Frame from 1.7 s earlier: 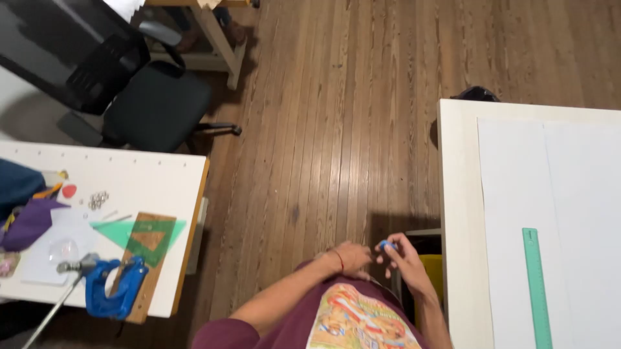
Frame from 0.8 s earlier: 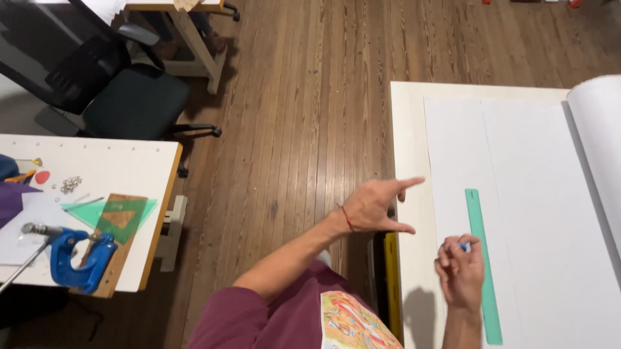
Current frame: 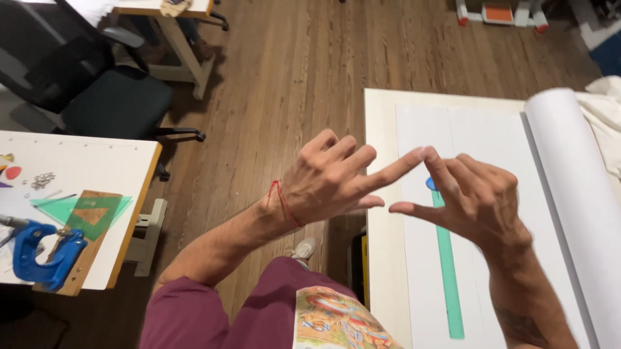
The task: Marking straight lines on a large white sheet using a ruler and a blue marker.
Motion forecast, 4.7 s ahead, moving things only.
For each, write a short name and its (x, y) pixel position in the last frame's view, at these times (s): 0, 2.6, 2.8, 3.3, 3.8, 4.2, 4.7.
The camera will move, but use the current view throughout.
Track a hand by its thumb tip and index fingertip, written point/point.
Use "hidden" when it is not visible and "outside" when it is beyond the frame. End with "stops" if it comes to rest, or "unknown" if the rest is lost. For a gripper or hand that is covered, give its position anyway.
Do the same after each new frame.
green plastic ruler: (446, 260) (446, 260) (446, 260) (439, 256) (437, 259) (437, 260) (444, 316)
blue marking chalk: (432, 183) (568, 281) (503, 302) (440, 314) (437, 316) (434, 317) outside
left hand: (405, 202)/(421, 153) (390, 230)/(390, 163) (410, 223)/(417, 189) (413, 243)/(436, 226) (414, 240)/(435, 224) (411, 244)/(432, 228) (407, 282)/(436, 271)
right hand: (388, 206)/(429, 150) (507, 279)/(565, 269) (482, 288)/(513, 281) (434, 305)/(448, 305) (433, 306)/(445, 307) (431, 311)/(443, 311) outside

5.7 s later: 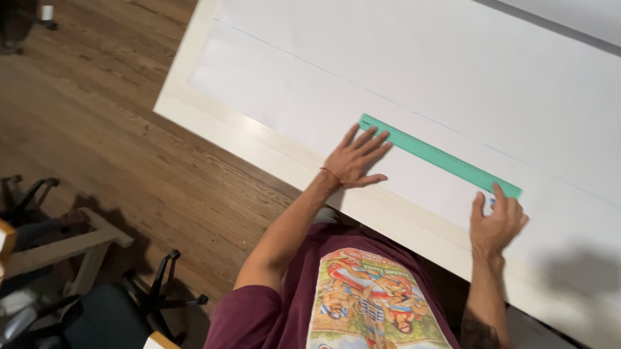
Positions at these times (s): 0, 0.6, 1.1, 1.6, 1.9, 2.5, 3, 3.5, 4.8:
green plastic ruler: (441, 159) (422, 151) (419, 146) (434, 156) (436, 158) (434, 155) (433, 153) (430, 153) (441, 159)
blue marking chalk: (492, 203) (452, 137) (432, 131) (480, 141) (471, 150) (429, 141) (431, 141) (429, 142) (504, 176)
right hand: (484, 192)/(497, 184) (448, 135)/(453, 129) (427, 130)/(428, 128) (477, 137)/(483, 138) (470, 149)/(475, 148) (426, 142)/(430, 143) (427, 141)/(431, 141) (426, 141)/(429, 142) (499, 176)/(505, 176)

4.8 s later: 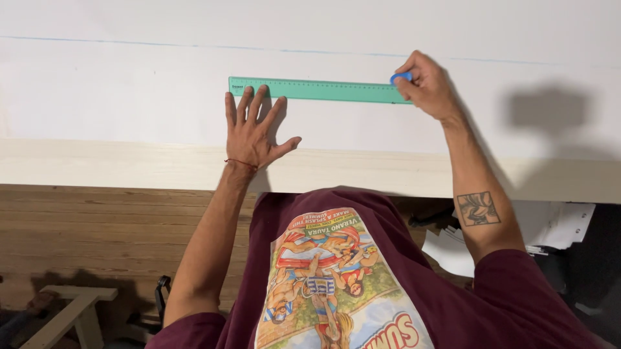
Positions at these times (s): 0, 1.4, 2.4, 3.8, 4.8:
green plastic ruler: (332, 91) (329, 89) (338, 98) (468, 107) (451, 108)
blue marking chalk: (401, 79) (395, 73) (422, 77) (517, 107) (506, 100)
left hand: (302, 141)/(284, 97) (301, 137)/(284, 96) (309, 143)/(295, 113) (411, 128)/(417, 113) (413, 127)/(417, 114)
right hand: (396, 81)/(401, 79) (390, 78)/(390, 71) (415, 83)/(425, 72) (516, 106)/(520, 98) (505, 100)/(506, 89)

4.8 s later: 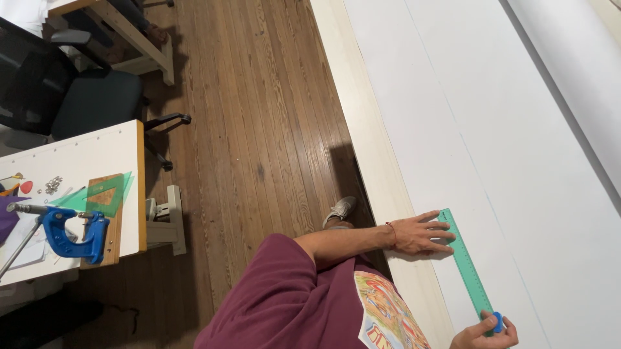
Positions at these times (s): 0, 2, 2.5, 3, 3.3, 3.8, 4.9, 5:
green plastic ruler: (470, 277) hidden hidden (456, 269) (456, 272) (461, 279) (482, 288) (485, 289)
blue marking chalk: (498, 322) hidden hidden (484, 315) (485, 318) (488, 320) stops

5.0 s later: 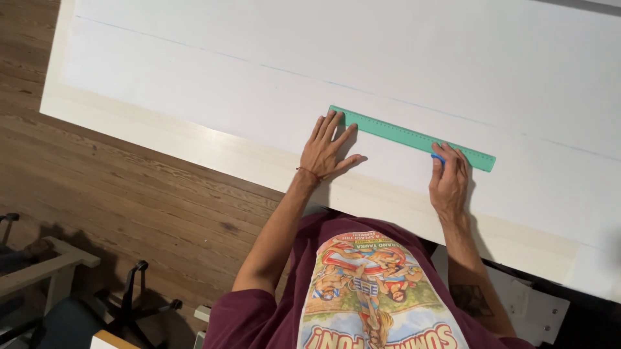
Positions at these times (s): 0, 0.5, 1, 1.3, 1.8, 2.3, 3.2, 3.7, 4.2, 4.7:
blue marking chalk: (439, 157) (441, 153) (441, 151) (442, 150) (415, 112) (404, 122) (404, 123) (488, 118) (471, 140) (467, 137)
right hand: (435, 159)/(437, 148) (438, 154)/(439, 145) (437, 151)/(438, 141) (438, 150)/(439, 141) (412, 115)/(417, 110) (402, 123)/(408, 123) (400, 123)/(408, 123) (486, 119)/(495, 116) (468, 140)/(475, 140) (462, 138)/(471, 139)

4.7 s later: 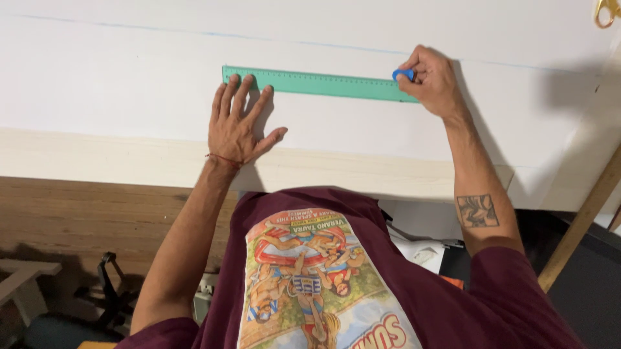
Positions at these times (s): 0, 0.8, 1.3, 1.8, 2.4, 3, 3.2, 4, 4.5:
green plastic ruler: (328, 85) (334, 87) (337, 95) (471, 115) (494, 100) stops
blue marking chalk: (404, 75) (409, 72) (431, 106) (561, 128) (581, 113) (590, 109) (541, 85) (486, 83) (482, 83)
left hand: (286, 130)/(270, 88) (287, 131)/(270, 88) (289, 132)/(276, 96) (413, 155)/(410, 114) (434, 146)/(431, 103) stops
right hand: (398, 75)/(407, 76) (400, 73)/(408, 72) (432, 106)/(440, 102) (563, 126)/(568, 127) (586, 112)/(589, 110) (593, 111)/(596, 109) (542, 86)/(554, 76) (483, 84)/(490, 83) (477, 84)/(486, 82)

